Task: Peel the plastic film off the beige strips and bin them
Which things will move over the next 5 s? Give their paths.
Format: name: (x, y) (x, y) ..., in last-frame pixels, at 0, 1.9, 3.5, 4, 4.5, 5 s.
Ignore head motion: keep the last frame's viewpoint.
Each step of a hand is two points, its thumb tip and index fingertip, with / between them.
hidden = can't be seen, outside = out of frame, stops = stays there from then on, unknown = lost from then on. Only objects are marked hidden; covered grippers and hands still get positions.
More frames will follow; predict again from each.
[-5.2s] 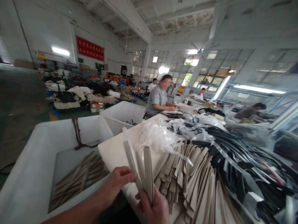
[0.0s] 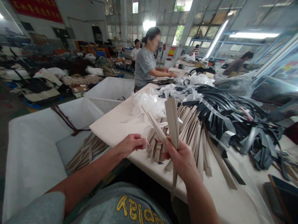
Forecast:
beige strip: (162, 136) (158, 145) (56, 104) hidden hidden hidden
handful of beige strips: (175, 140) (168, 151) (177, 145) (170, 143) (163, 140) (157, 138)
clear plastic sleeve: (146, 136) (155, 137) (43, 98) hidden hidden hidden
clear plastic sleeve: hidden hidden hidden (130, 120) (135, 117) (148, 143)
left hand: (148, 141)/(146, 145) (160, 139)/(161, 138) (65, 103)/(73, 104) (87, 129)/(87, 128) (131, 121)/(131, 123) (148, 146)/(148, 148)
right hand: (163, 140)/(161, 143) (161, 154)/(157, 163) (163, 144)/(162, 143) unknown

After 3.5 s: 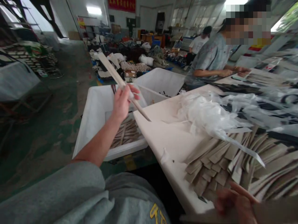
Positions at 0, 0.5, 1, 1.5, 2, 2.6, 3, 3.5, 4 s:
handful of beige strips: (265, 213) (246, 196) (231, 183) (218, 172) (220, 179) (219, 183) (224, 189) (241, 198) outside
clear plastic sleeve: hidden (172, 123) (180, 122) (193, 164) (190, 174) (192, 182) (198, 173) (194, 165) (192, 146)
left hand: (131, 88)/(134, 90) (131, 114)/(131, 113) (176, 125)/(174, 127) (202, 177)/(196, 176) (209, 183)/(195, 171) (209, 196)/(203, 188) (202, 201)/(195, 193) (206, 188)/(200, 188) (207, 159)/(198, 160)

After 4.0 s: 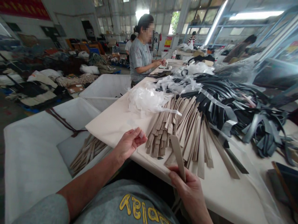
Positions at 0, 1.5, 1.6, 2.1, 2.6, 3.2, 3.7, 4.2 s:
beige strip: hidden (151, 147) (151, 145) (150, 145) (147, 144) (53, 110) hidden hidden
handful of beige strips: (181, 168) (160, 152) (160, 150) (157, 149) (155, 149) (176, 141) (195, 148) (184, 158)
clear plastic sleeve: (139, 126) (145, 134) (146, 132) (147, 135) (145, 138) (43, 105) hidden hidden
left hand: (141, 129)/(141, 133) (150, 139)/(154, 140) (152, 141)/(157, 146) (146, 133)/(150, 133) (135, 121)/(140, 120) (46, 102)/(58, 105) (84, 119)/(86, 119) (172, 155)/(171, 155)
right hand: (168, 171)/(168, 172) (154, 154)/(152, 162) (153, 153)/(150, 158) (151, 149)/(150, 159) (149, 149)/(148, 159) (167, 141)/(165, 141) (186, 151)/(179, 150) (179, 158)/(173, 154)

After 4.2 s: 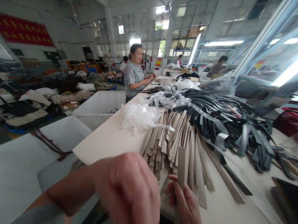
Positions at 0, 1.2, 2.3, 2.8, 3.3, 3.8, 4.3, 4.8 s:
handful of beige strips: (181, 182) (183, 190) (149, 179) (146, 160) (156, 192) (154, 192) (151, 178) (144, 178)
clear plastic sleeve: hidden (166, 130) (137, 169) (130, 166) (133, 151) (140, 153) (144, 154) (139, 161)
left hand: (158, 190)/(160, 187) (159, 135)/(166, 135) (136, 181)/(135, 181) (133, 183)/(135, 185) (133, 152)/(133, 154) (145, 160)/(146, 161) (147, 168)/(154, 168) (140, 157)/(145, 156)
right hand: (175, 183)/(169, 177) (180, 185)/(171, 180) (139, 160)/(140, 165) (135, 161)/(137, 163) (152, 191)/(149, 209) (149, 189)/(147, 209) (147, 183)/(142, 193) (144, 181)/(139, 192)

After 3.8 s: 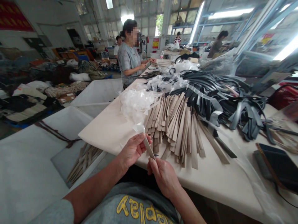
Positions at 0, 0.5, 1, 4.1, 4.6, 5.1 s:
handful of beige strips: (154, 159) (151, 148) (145, 149) hidden hidden hidden
clear plastic sleeve: (140, 130) (144, 131) (139, 137) hidden hidden hidden
clear plastic sleeve: hidden hidden hidden hidden (162, 165) (163, 159)
left hand: (145, 135)/(146, 136) (147, 140)/(154, 141) (140, 132)/(145, 132) unknown
right hand: (150, 157)/(149, 172) (147, 153)/(144, 161) (145, 152)/(141, 161) (145, 154)/(136, 150) (168, 160)/(160, 154) (169, 156)/(160, 148)

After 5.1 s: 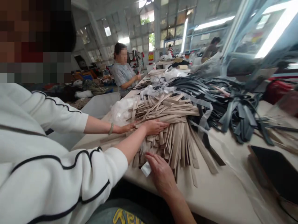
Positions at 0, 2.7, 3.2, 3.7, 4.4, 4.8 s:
clear plastic sleeve: (146, 169) hidden hidden outside (150, 192) (153, 194)
large white plastic bin: hidden (43, 159) (37, 169) stops
left hand: (149, 133)/(154, 134) (56, 172)/(56, 175) (82, 163)/(89, 169) (143, 200)/(151, 200) (144, 215)/(148, 178) outside

